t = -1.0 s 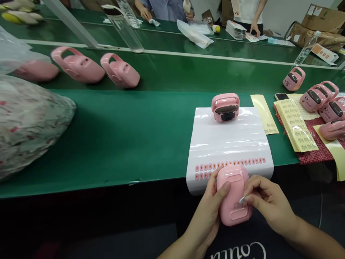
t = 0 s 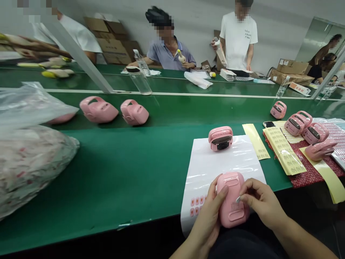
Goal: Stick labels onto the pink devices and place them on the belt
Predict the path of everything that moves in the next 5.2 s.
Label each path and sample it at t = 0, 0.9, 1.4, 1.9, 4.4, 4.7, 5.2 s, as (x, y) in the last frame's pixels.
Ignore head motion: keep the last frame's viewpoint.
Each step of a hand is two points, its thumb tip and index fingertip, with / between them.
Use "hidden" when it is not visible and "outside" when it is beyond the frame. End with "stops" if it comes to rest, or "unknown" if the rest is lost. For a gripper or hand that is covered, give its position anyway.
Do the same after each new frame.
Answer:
pink device with handle: (232, 199) (230, 200) (230, 199) (228, 197) (163, 197) (175, 192) (192, 189)
left hand: (227, 183)/(223, 173) (225, 183)/(222, 172) (225, 182)/(221, 172) (233, 193)/(220, 173) (135, 204)/(160, 180) (149, 198)/(175, 175) (168, 194)/(192, 172)
right hand: (238, 196)/(240, 198) (236, 196)/(236, 197) (238, 193)/(235, 197) (240, 195)/(231, 195) (259, 160)/(256, 156) (236, 205)/(228, 197) (229, 188)/(229, 181)

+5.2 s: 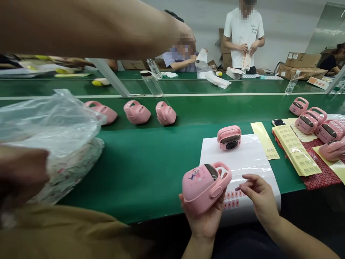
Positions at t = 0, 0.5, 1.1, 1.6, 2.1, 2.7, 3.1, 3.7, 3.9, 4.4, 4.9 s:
pink device with handle: (204, 187) (212, 185) (214, 184) (216, 183) (218, 182) (219, 183) (214, 185) (220, 192) (238, 206) (241, 205) (242, 203)
left hand: (181, 192)/(203, 170) (191, 186)/(211, 171) (196, 187)/(213, 167) (199, 186)/(215, 170) (200, 185)/(215, 168) (202, 184)/(215, 170) (195, 189)/(207, 174) (222, 210)/(204, 177) (237, 228)/(222, 185) (236, 229)/(229, 186) (240, 226)/(235, 185)
right hand: (239, 188)/(239, 181) (229, 181)/(230, 175) (236, 186)/(228, 179) (233, 178)/(231, 179) (231, 180)/(236, 159) (231, 180)/(231, 161) (235, 187)/(243, 162) (249, 189)/(252, 172) (250, 187)/(251, 164) (246, 200)/(239, 174) (246, 194)/(244, 179)

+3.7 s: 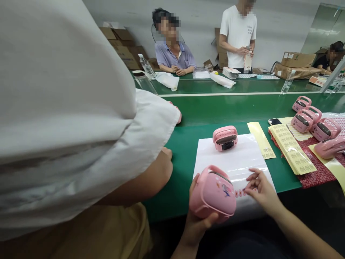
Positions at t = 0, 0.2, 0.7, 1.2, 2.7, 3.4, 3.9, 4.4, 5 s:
pink device with handle: (213, 194) (233, 208) (235, 207) (236, 206) (236, 208) (240, 139) (242, 111) (238, 113) (246, 109)
pink device with handle: (177, 114) (177, 114) (177, 114) (177, 114) (177, 114) (177, 114) (177, 114) (177, 114) (124, 91)
left hand: (216, 212)/(197, 179) (232, 230)/(216, 187) (231, 231)/(224, 188) (235, 228)/(229, 187) (236, 232)/(233, 195) unknown
right hand: (245, 190)/(248, 173) (244, 188)/(245, 165) (240, 202)/(233, 175) (240, 195)/(238, 180) (243, 180)/(236, 160) unknown

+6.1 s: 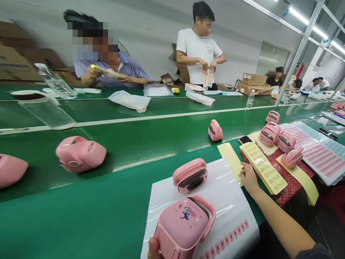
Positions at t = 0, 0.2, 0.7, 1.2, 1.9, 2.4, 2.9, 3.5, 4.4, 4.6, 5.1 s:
pink device with handle: (172, 216) (184, 226) (194, 221) (202, 228) (199, 230) (188, 231) (164, 244) outside (167, 258) outside outside
right hand: (242, 174)/(238, 166) (241, 173)/(241, 166) (233, 185)/(234, 172) (201, 236)/(207, 207) (201, 226)/(205, 209) (235, 201)/(231, 197) (247, 171)/(242, 166) outside (180, 258)/(195, 225) outside/(191, 221) (184, 252)/(187, 224)

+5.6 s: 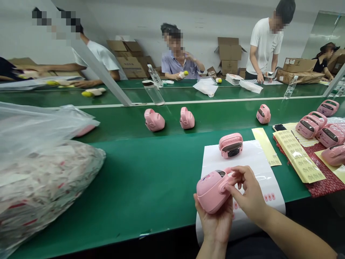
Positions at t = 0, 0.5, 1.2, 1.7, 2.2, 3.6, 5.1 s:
pink device with handle: (216, 190) (214, 190) (215, 190) (215, 190) (217, 191) (227, 209) (241, 201)
left hand: (200, 193)/(213, 176) (197, 192)/(210, 177) (199, 192)/(210, 179) (198, 192)/(211, 178) (204, 193)/(213, 178) (228, 230)/(219, 195) unknown
right hand: (228, 186)/(229, 172) (227, 188)/(229, 170) (226, 186)/(227, 166) (226, 187)/(227, 164) (224, 187)/(228, 162) (232, 200)/(230, 177) (242, 182)/(237, 187)

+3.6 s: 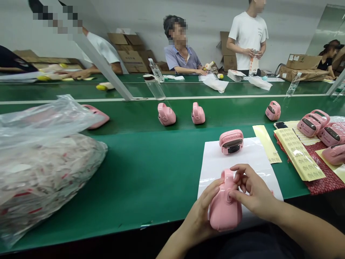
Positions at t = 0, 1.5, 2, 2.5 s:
pink device with handle: (226, 204) (240, 197) (251, 109) (233, 111)
right hand: (231, 195)/(229, 172) (241, 178)/(236, 183) (258, 107)/(259, 106) (227, 103)/(231, 102)

